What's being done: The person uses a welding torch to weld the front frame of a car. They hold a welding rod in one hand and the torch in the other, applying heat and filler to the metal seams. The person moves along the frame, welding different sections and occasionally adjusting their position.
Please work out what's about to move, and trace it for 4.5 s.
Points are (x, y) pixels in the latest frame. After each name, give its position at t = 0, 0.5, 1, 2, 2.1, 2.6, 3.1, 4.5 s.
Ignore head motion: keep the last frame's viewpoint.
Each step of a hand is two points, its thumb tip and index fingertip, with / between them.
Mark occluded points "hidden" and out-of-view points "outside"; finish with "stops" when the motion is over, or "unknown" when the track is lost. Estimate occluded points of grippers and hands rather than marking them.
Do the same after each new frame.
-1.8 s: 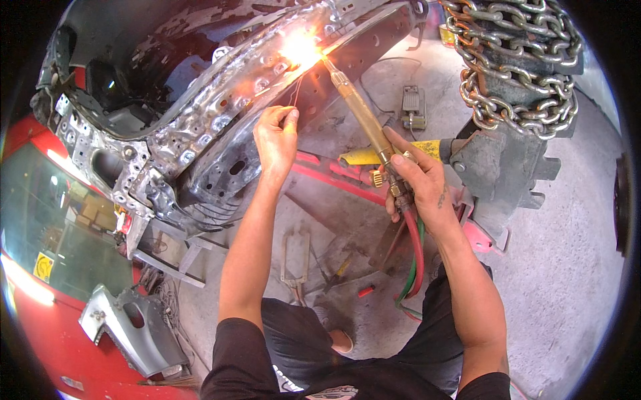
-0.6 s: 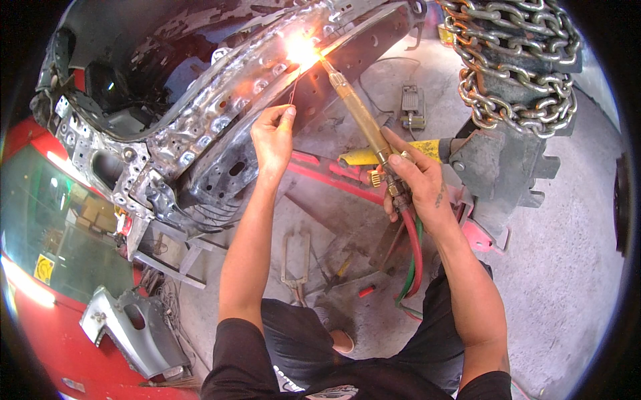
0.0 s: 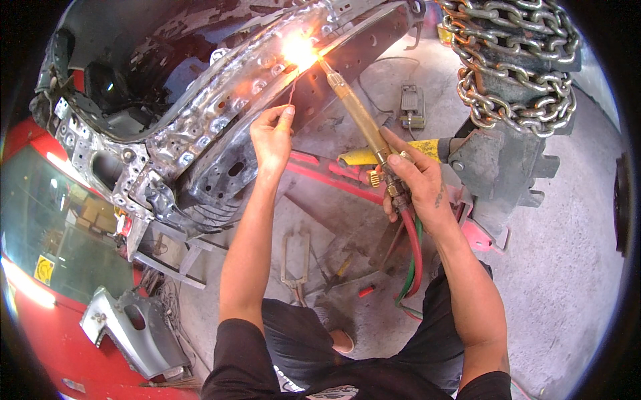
brass welding torch: (371, 130) (418, 163) (421, 180) (431, 124) (432, 124) (442, 116) (441, 116) (446, 115)
thin welding rod: (293, 90) (340, 229) (360, 250) (360, 250) (360, 250) (360, 250) (360, 250) hidden
yellow-handled hammer: (342, 270) (344, 265) (345, 263) (327, 221) (321, 182) (300, 68) (288, 76) (291, 61)
left hand: (290, 108)/(291, 108) (341, 247)/(339, 245) (342, 273)/(338, 264) (314, 242)/(314, 226) (307, 210)/(309, 188) (275, 97)/(281, 76) (276, 102)/(270, 82) (254, 92)/(278, 59)
right hand: (393, 157)/(383, 137) (416, 158)/(420, 135) (424, 161)/(427, 135) (426, 157)/(437, 130) (428, 157)/(438, 130) (437, 150)/(447, 125) (442, 146)/(445, 125) (446, 146)/(451, 126)

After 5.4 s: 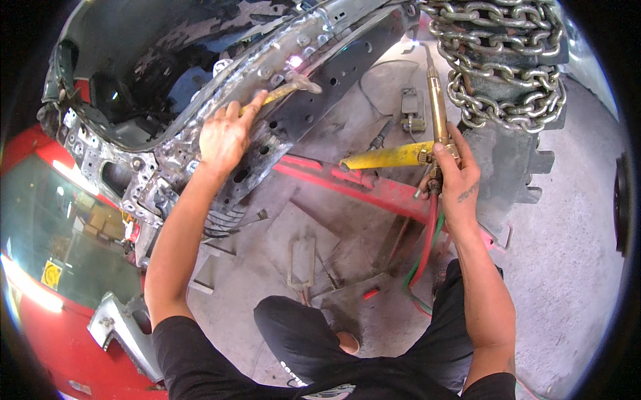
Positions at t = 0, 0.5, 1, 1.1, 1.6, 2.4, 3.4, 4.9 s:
brass welding torch: (439, 118) (434, 118) (396, 116) (378, 113) (370, 115) (356, 153) (348, 154) (382, 126)
yellow-handled hammer: (277, 94) (265, 96) (276, 110) (285, 139) (341, 277) (350, 290) (357, 291) (357, 301)
left hand: (235, 126)/(261, 90) (228, 129)/(253, 94) (256, 138)/(259, 113) (269, 164)/(266, 144) (341, 285)/(340, 285) (350, 301)/(348, 301) (355, 304)/(353, 305) (356, 311)/(353, 307)
right hand: (438, 146)/(442, 127) (429, 149)/(439, 127) (397, 152)/(402, 121) (380, 149)/(383, 119) (369, 145)/(374, 117) (370, 202)/(371, 159) (363, 206)/(363, 166) (382, 177)/(388, 136)

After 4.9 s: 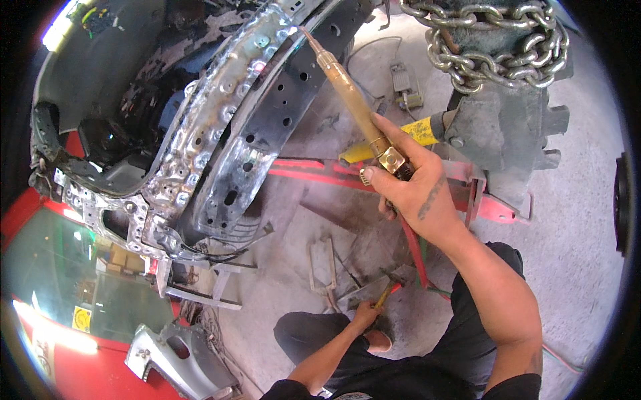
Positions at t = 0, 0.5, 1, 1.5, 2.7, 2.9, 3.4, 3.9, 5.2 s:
brass welding torch: (361, 115) (353, 96) (349, 94) (346, 95) (350, 99) (392, 139) (398, 168) (381, 103) (367, 114)
yellow-handled hammer: (383, 297) (381, 296) (379, 301) (380, 302) (390, 306) (398, 302) (376, 273) (374, 280) (374, 280)
left hand: (383, 308)/(379, 304) (381, 307)/(379, 304) (378, 314)/(374, 313) (379, 314)/(376, 314) (389, 316)/(384, 314) (398, 307)/(396, 316) (376, 282)/(373, 284) (394, 275)/(387, 269) (307, 227)/(316, 225)
right hand: (372, 176)/(371, 125) (366, 143)/(366, 104) (358, 131)/(358, 98) (357, 131)/(357, 97) (357, 138)/(359, 99) (375, 143)/(380, 113) (369, 151)/(382, 99) (388, 151)/(413, 108) (375, 170)/(385, 111)

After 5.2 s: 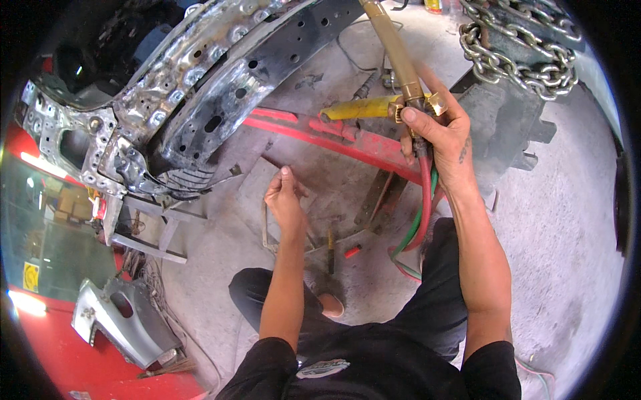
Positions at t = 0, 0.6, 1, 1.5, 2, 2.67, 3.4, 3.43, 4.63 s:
brass welding torch: (403, 65) (421, 66) (410, 59) (407, 59) (427, 57) (415, 62) (384, 54) (384, 54) (386, 46)
thin welding rod: hidden (324, 102) (349, 100) (362, 105) (319, 84) (371, 156) (280, 81) (280, 80) (304, 12)
left hand: (285, 171)/(294, 170) (318, 137)/(319, 130) (337, 106)/(340, 99) (368, 112)/(372, 105) (317, 99)/(326, 90) (385, 174)/(385, 162) (293, 134)/(302, 128) (289, 134)/(298, 127) (276, 44)/(275, 40)
right hand: (404, 112)/(413, 70) (435, 99)/(427, 73) (427, 98)/(417, 71) (423, 93)/(414, 69) (442, 86)/(432, 67) (426, 94)/(422, 69) (390, 89)/(385, 61) (389, 89)/(384, 61) (397, 75)/(386, 54)

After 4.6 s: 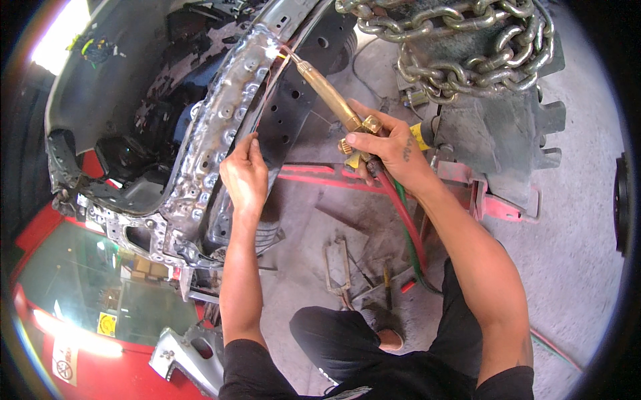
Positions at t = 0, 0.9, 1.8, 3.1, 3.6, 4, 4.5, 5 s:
brass welding torch: (339, 108) (340, 104) (340, 107) (348, 119) (417, 113) (396, 122) (369, 134) (365, 124)
left hand: (254, 142)/(254, 136) (249, 125)/(253, 122) (248, 129)/(256, 126) (370, 263)/(368, 260) (404, 272)/(397, 266) (391, 292)/(385, 294) (377, 285)/(370, 282) (378, 270)/(377, 273)
right hand: (352, 140)/(350, 109) (353, 136)/(349, 106) (353, 139)/(351, 112) (359, 144)/(361, 111) (426, 132)/(424, 103) unknown

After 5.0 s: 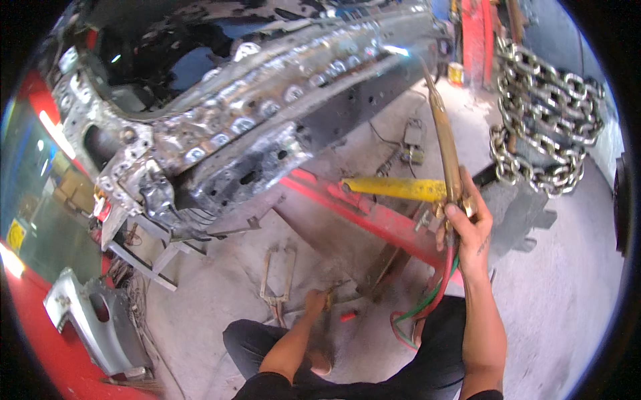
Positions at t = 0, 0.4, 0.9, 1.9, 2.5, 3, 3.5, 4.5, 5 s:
brass welding torch: (450, 165) (462, 160) (469, 158) (472, 156) (460, 156) (468, 166) (460, 155) (474, 160) (484, 157)
yellow-handled hammer: (329, 303) (329, 303) (329, 303) (329, 303) (329, 303) (329, 303) (328, 292) (403, 77) (401, 68)
long screwdriver: (333, 288) (330, 264) (329, 292) (381, 315) (381, 315) (381, 315) (381, 315) hidden hidden
left hand: (328, 292)/(324, 294) (328, 265)/(323, 262) (323, 291)/(318, 291) (319, 305)/(314, 303) (313, 313)/(310, 313) (353, 315)/(349, 313) (335, 302)/(333, 299) (416, 96)/(414, 101) (413, 75)/(419, 84)
right hand: (453, 207)/(463, 172) (460, 206)/(473, 172) (460, 204)/(475, 170) (461, 191)/(474, 164) (461, 185)/(465, 161) (458, 201)/(476, 176) (450, 203)/(471, 170) (461, 204)/(479, 168) (472, 206)/(489, 171)

